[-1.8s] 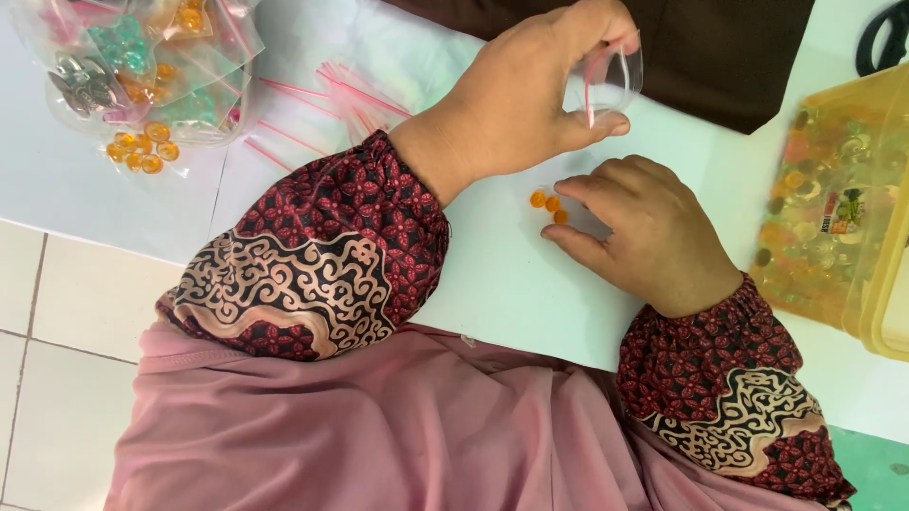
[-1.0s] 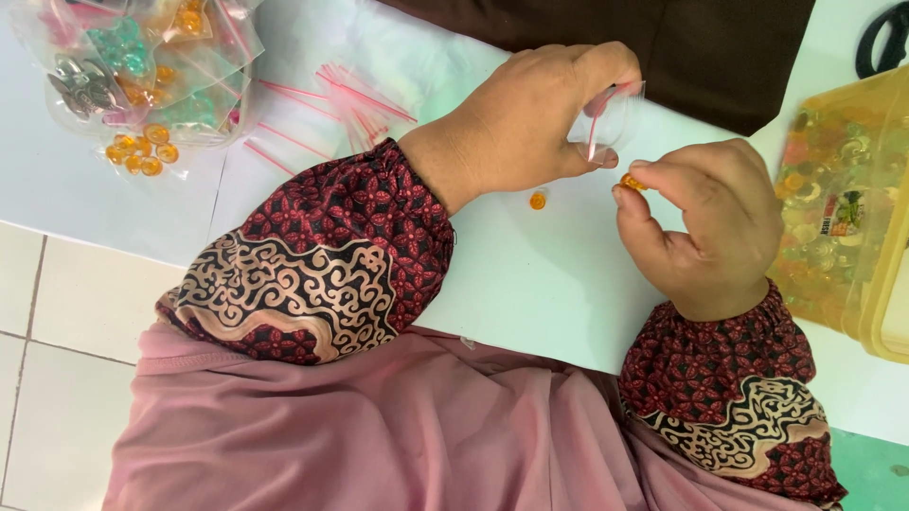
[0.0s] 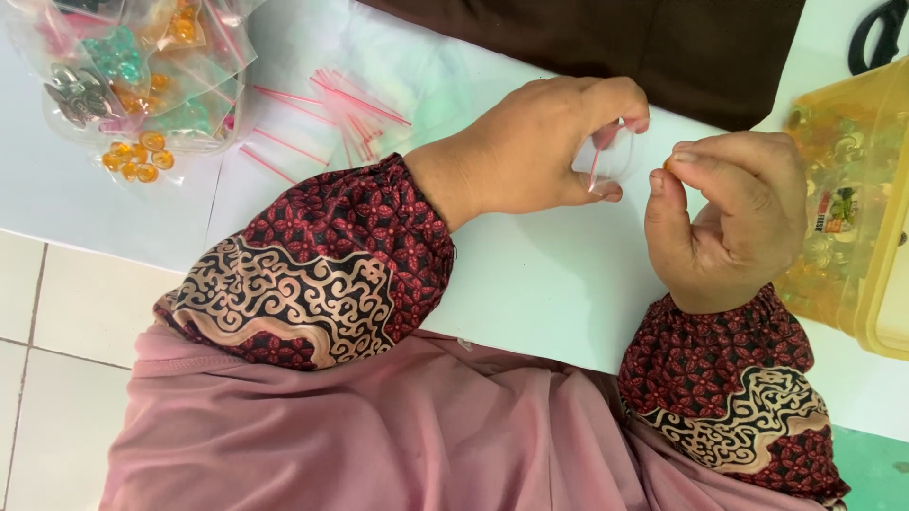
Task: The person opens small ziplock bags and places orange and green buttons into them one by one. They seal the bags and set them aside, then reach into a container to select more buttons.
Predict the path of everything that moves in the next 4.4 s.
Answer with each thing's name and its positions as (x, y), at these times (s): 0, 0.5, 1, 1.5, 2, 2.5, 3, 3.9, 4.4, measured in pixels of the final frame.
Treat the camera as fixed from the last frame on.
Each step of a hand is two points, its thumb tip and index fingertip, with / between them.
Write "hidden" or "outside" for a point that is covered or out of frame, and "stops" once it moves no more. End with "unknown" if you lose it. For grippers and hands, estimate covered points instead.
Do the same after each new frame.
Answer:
small clear ziplock bag: (605, 156) (601, 130) (594, 71) (593, 107) (599, 157) (598, 155) (608, 149) (603, 133) (621, 135)
left hand: (611, 199)/(629, 133) (620, 183)/(634, 110) (622, 117)/(620, 44) (610, 150)/(621, 86) (607, 197)/(623, 139) (598, 183)/(627, 127) (599, 199)/(636, 126) (624, 159)/(626, 131) (634, 142)/(629, 141)
right hand: (668, 163)/(679, 162) (658, 159)/(671, 151) (547, 207)/(517, 203) (580, 191)/(568, 196) (629, 168)/(635, 146) (583, 192)/(598, 170) (607, 180)/(611, 179) (662, 157)/(652, 154) (649, 152)/(663, 132)

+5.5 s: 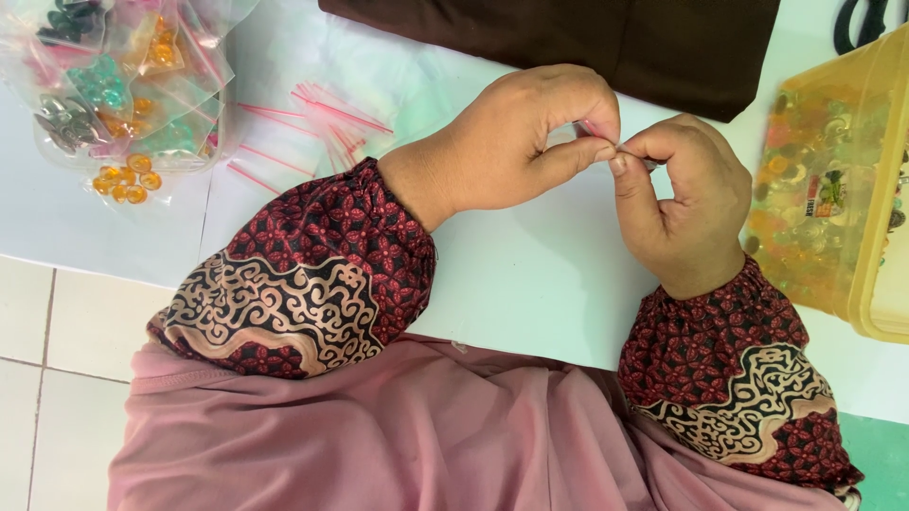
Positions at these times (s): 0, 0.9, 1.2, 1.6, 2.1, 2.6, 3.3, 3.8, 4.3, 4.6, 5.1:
small clear ziplock bag: (611, 146) (612, 143) (610, 145) (621, 174) (386, 186) (197, 40) (160, 77) stops
left hand: (612, 145)/(605, 148) (608, 137)/(599, 145) (606, 143)/(604, 146) (605, 180)/(602, 183) (256, 249)/(260, 185) (192, 120)/(105, 52) (470, 378)/(483, 334) outside outside outside outside
right hand: (623, 148)/(629, 158) (618, 150)/(648, 181) (613, 150)/(623, 150) (609, 173)/(622, 172) (377, 172)/(379, 177) outside (577, 387)/(568, 377) outside outside/(890, 125) (907, 147)/(880, 146) outside/(905, 164)

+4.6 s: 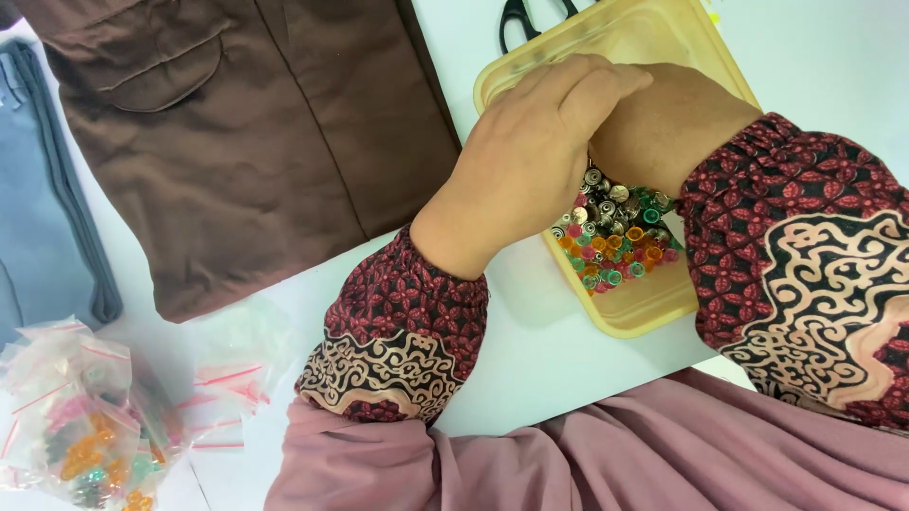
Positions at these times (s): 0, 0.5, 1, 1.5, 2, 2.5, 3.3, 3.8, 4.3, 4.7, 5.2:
left hand: (571, 125)/(639, 80) (566, 130)/(603, 123) (589, 117)/(618, 92) (466, 343)/(476, 336) (418, 329)/(418, 315) (460, 344)/(458, 330) (530, 128)/(558, 138) (561, 115)/(590, 104) (574, 100)/(593, 104) (581, 97)/(609, 84) (607, 99)/(603, 65)
right hand: (605, 108)/(597, 110) (610, 120)/(608, 126) (606, 109)/(598, 94) (515, 374)/(485, 360) (445, 324)/(455, 330) (593, 282)/(587, 290) (633, 144)/(601, 147) (630, 150)/(615, 159) (617, 171)/(606, 175) (619, 126)/(629, 148) (605, 102)/(619, 85)

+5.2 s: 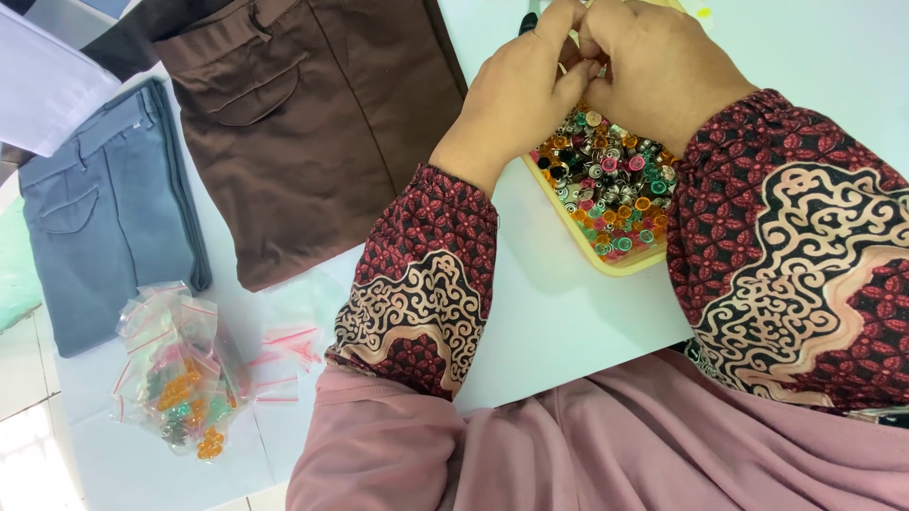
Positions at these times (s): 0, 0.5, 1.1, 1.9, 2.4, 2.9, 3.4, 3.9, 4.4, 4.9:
left hand: (587, 67)/(582, 40) (570, 67)/(583, 26) (569, 66)/(588, 20) (568, 66)/(584, 48) (570, 63)/(585, 47) (568, 68)/(582, 53) (567, 71)/(581, 53) (568, 68)/(580, 57) (568, 68)/(588, 69) (564, 69)/(585, 71)
right hand: (595, 77)/(603, 59) (591, 83)/(596, 56) (594, 87)/(612, 79) (569, 128)/(606, 119) (576, 137)/(622, 128) (583, 134)/(622, 126) (595, 121)/(629, 126) (600, 107)/(626, 112) (639, 117)/(633, 132) (642, 116)/(631, 130)

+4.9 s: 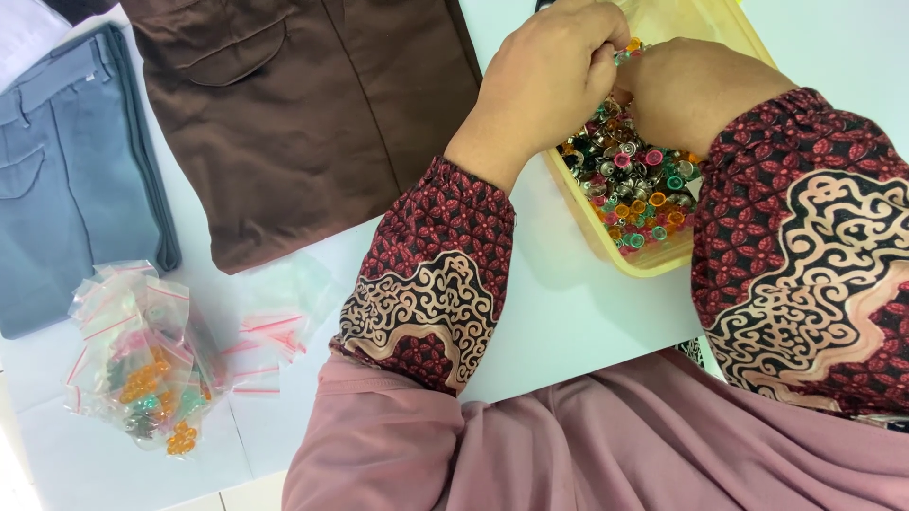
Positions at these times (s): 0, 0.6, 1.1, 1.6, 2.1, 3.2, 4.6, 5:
left hand: (590, 51)/(611, 56) (594, 53)/(613, 54) (595, 54)/(611, 61) (591, 58)/(609, 61) (593, 55)/(609, 61) (597, 56)/(614, 55) (600, 61)/(613, 61) (591, 81)/(604, 89)
right hand: (658, 109)/(643, 122) (642, 122)/(627, 128) (622, 126)/(645, 140) (620, 129)/(643, 136) (617, 134)/(636, 135) (610, 139)/(635, 138) (608, 140)/(637, 139) (621, 133)/(646, 137)

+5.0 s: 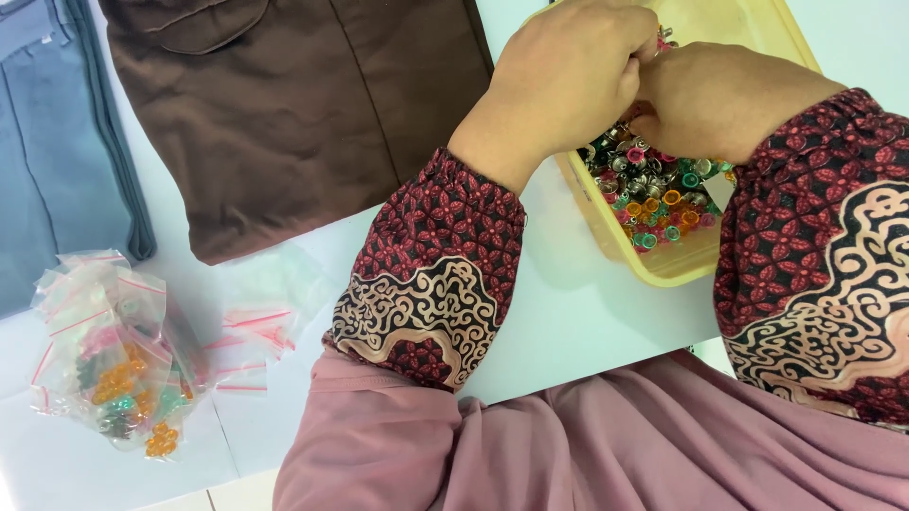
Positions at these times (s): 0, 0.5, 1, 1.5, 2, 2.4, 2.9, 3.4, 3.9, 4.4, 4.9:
bunch of silver buttons: hidden (635, 59) (632, 60) (623, 73) hidden hidden hidden hidden hidden hidden hidden
silver button: hidden hidden hidden hidden hidden hidden hidden (629, 180) (628, 110) hidden hidden
left hand: (613, 65)/(626, 75) (611, 73)/(647, 53) (613, 70)/(640, 60) (607, 78)/(619, 81) (599, 90)/(611, 87) (598, 90)/(600, 95) (580, 96)/(594, 100) (587, 94)/(593, 98) (599, 83)/(616, 72) (597, 74)/(603, 77) (620, 61)/(599, 82)
right hand: (637, 122)/(664, 128) (651, 99)/(673, 101) (665, 122)/(666, 146) (690, 125)/(662, 140) (695, 158)/(677, 166) (700, 141)/(692, 161) (685, 199)/(651, 172) (643, 182)/(657, 195) (634, 121)/(621, 105) (647, 94)/(623, 70) (644, 80)/(636, 34)

